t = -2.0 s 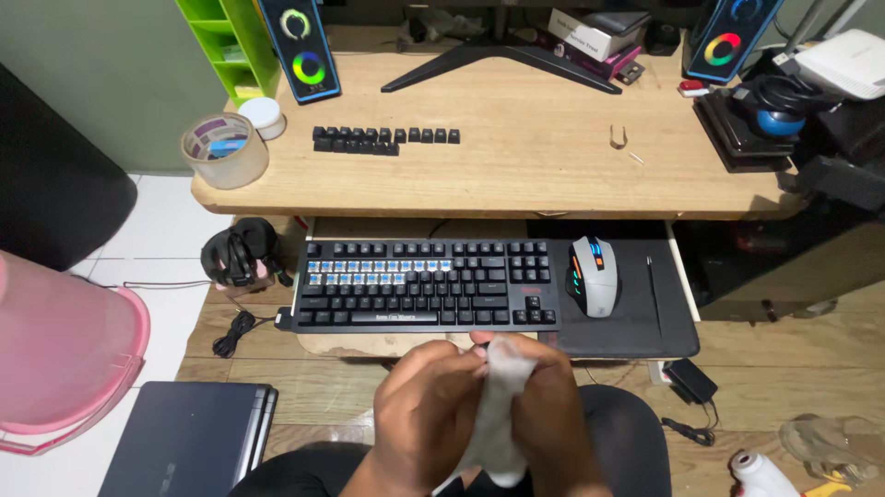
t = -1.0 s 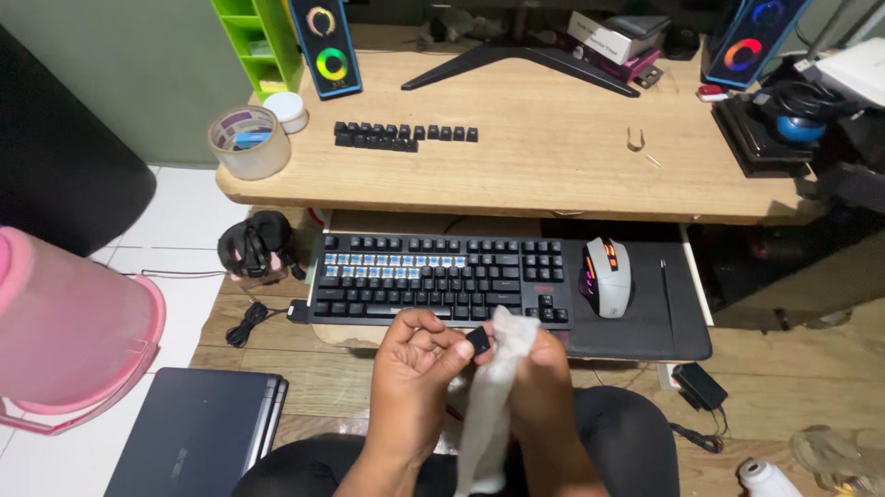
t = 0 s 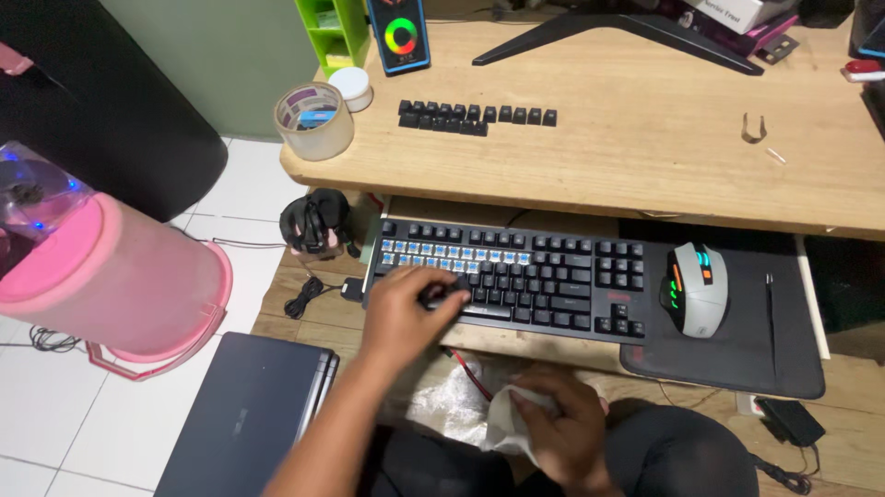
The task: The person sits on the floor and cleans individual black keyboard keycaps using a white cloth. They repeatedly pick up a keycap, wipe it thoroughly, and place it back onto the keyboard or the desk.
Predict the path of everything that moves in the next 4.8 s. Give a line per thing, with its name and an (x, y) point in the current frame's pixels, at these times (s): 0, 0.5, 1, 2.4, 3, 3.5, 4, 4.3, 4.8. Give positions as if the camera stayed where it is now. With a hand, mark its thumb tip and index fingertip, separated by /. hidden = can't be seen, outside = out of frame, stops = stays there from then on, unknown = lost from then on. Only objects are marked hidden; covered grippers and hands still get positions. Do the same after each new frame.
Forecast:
white cloth: (513, 420) (486, 450) (487, 443) (537, 402) (541, 393) (547, 390) (602, 449) (609, 474) (589, 490)
black keycap: (438, 291) hidden hidden (472, 275) stops
black keycap: (481, 128) (481, 128) (481, 128) (481, 128) (479, 142) (537, 203) (608, 379) (610, 409) (594, 425)
left hand: (459, 298)/(446, 284) (472, 276)/(472, 274) (470, 281)/(473, 279) (520, 376)/(515, 368) (482, 154)/(482, 142) (542, 213)/(536, 184) (621, 420)/(635, 398) (625, 457)/(628, 442) (602, 469)/(600, 426)
right hand: (520, 402)/(518, 382) (489, 436)/(489, 422) (494, 428)/(493, 412) (558, 368)/(557, 353) (556, 377)/(555, 362) (558, 367)/(560, 356) (604, 374)/(587, 382) (604, 403)/(597, 406) (608, 439)/(588, 421)

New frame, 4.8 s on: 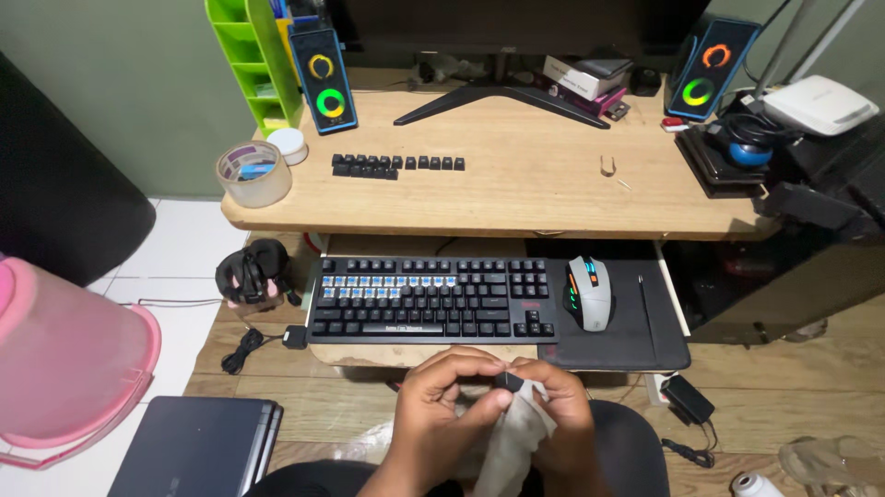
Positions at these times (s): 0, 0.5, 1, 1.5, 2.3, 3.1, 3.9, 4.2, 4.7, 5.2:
white cloth: (514, 439) (517, 443) (513, 440) (512, 427) (509, 406) (513, 406) (504, 412) (510, 417) (495, 426) (463, 419)
black keycap: (509, 381) (506, 386) (505, 369) (504, 367) (493, 358) (500, 353) (498, 361) (486, 358) (483, 372) (444, 364)
left hand: (509, 397)/(502, 364) (497, 394)/(498, 372) (501, 387)/(493, 366) (496, 381)/(493, 362) (481, 378)/(480, 366) (487, 384)/(491, 363) (487, 373)/(492, 371) (461, 356)/(477, 361) (466, 378)/(472, 377) (434, 374)/(427, 356)
right hand: (523, 393)/(508, 385) (522, 385)/(513, 390) (528, 371)/(507, 359) (520, 372)/(498, 365) (510, 361)/(493, 353) (512, 363)/(502, 348) (513, 360)/(503, 355) (516, 365)/(513, 346) (495, 366)/(485, 363) (466, 363)/(462, 358)

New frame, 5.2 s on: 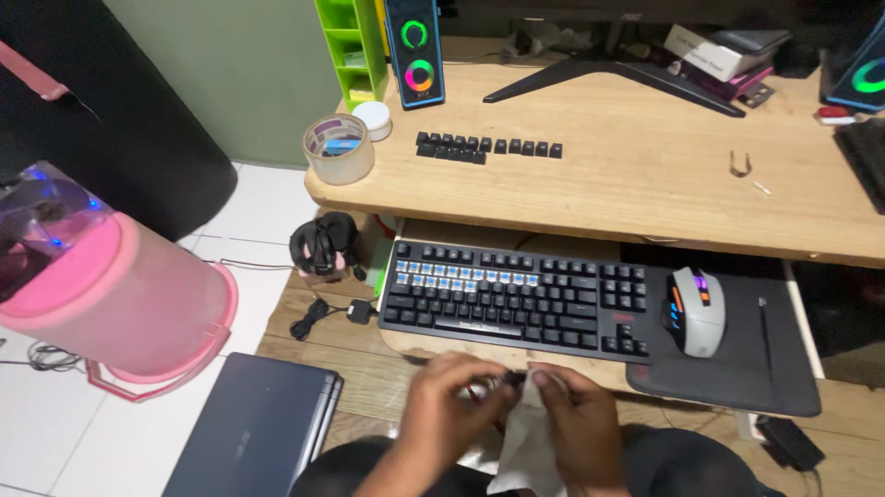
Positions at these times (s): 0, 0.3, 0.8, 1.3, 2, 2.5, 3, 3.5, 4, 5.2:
white cloth: (527, 439) (531, 436) (530, 439) (521, 442) (524, 415) (520, 406) (602, 411) (598, 455) (611, 477) (598, 471)
black keycap: (514, 378) hidden hidden hidden (457, 281) stops
black keycap: (480, 159) (480, 159) (480, 159) (480, 159) (482, 157) (490, 194) (535, 279) (593, 390) (596, 410) (580, 404)
left hand: (508, 393)/(502, 373) (467, 283)/(463, 276) (472, 287)/(472, 281) (471, 298)/(479, 279) (489, 166)/(496, 138) (505, 192)/(502, 176) (647, 368)/(666, 339) (614, 423)/(616, 398) (615, 434)/(625, 413) (595, 429)/(611, 373)
right hand: (538, 379)/(532, 371) (548, 379)/(541, 371) (539, 392)/(532, 381) (530, 390)/(524, 382) (535, 394)/(527, 385) (529, 382)/(523, 375) (612, 357)/(590, 348) (634, 397)/(615, 422) (630, 426)/(606, 413) (605, 425)/(598, 404)

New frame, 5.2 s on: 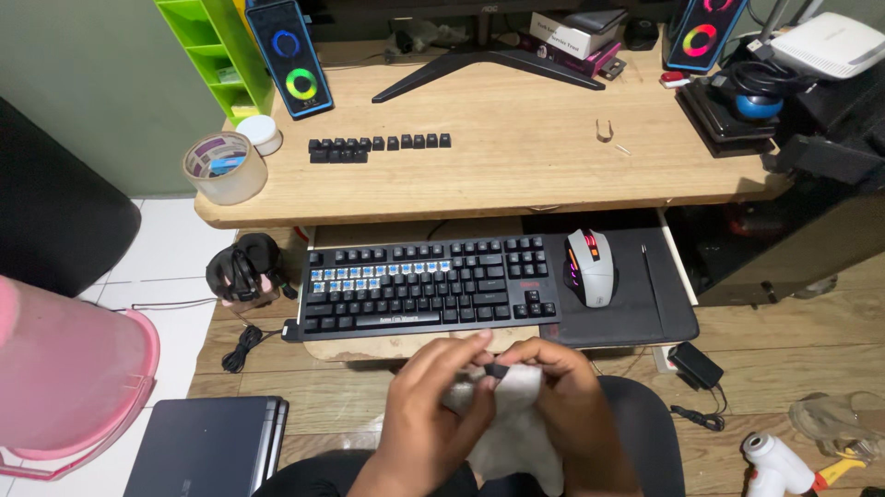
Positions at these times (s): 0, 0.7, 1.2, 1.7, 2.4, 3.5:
white cloth: (513, 425) (528, 431) (538, 418) (546, 428) (528, 422) (508, 412)
black keycap: (495, 370) (518, 375) (527, 369) (535, 379) (526, 362) (497, 352)
left hand: (490, 385)/(487, 331) (518, 390)/(513, 364) (508, 381)/(514, 360) (530, 394)/(539, 351) (517, 384)/(512, 368) (490, 368)/(486, 342)
right hand: (515, 383)/(505, 365) (533, 370)/(525, 377) (543, 367)/(533, 360) (543, 370)/(550, 381) (537, 367)/(526, 346) (513, 360)/(495, 356)

